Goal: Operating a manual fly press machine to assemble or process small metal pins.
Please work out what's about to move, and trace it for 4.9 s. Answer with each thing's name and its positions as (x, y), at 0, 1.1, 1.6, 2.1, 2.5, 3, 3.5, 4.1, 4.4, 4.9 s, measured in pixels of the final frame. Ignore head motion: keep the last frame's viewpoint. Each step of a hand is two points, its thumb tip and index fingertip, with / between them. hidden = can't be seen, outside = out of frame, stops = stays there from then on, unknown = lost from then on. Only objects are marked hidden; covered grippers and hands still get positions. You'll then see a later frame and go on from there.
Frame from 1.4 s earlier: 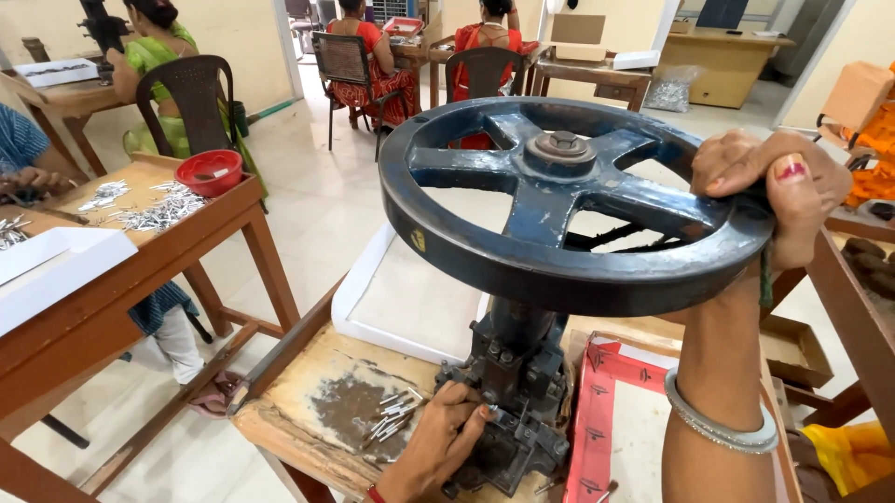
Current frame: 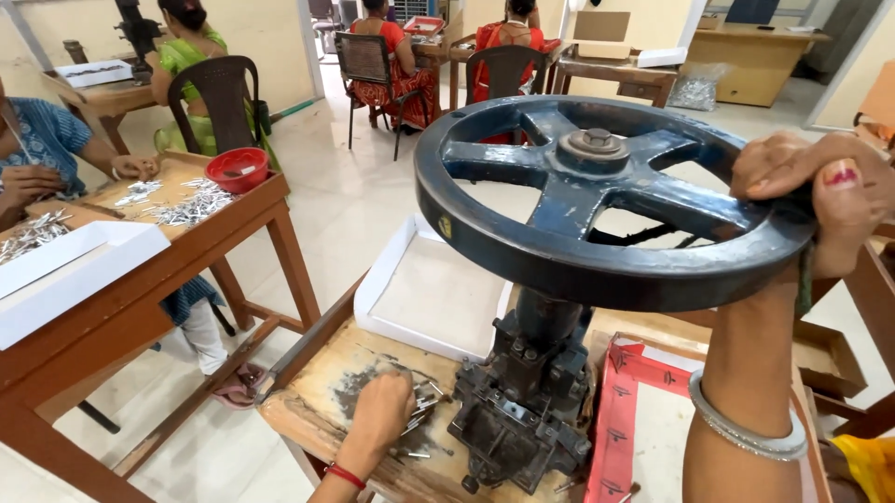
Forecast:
blue fly press wheel: (598, 179) (593, 189) (601, 187) (620, 179) (603, 181) (591, 178) (595, 182) (595, 182) (600, 180) (592, 177)
left hand: (409, 392)/(405, 393) (507, 415)/(506, 418) (562, 480)/(568, 475) (402, 396)/(403, 396) (404, 403)/(405, 406) (506, 419)/(501, 413) (501, 416)/(509, 420) (549, 477)/(563, 470) (442, 388)/(444, 384) (426, 395)/(424, 391)
right hand: (827, 171)/(775, 192) (696, 224)/(670, 247) (836, 187)/(781, 211) (783, 181)/(786, 203) (823, 177)/(781, 201) (835, 167)/(766, 196) (819, 199)/(767, 205) (831, 176)/(769, 188) (836, 170)/(772, 190) (826, 171)/(765, 197)

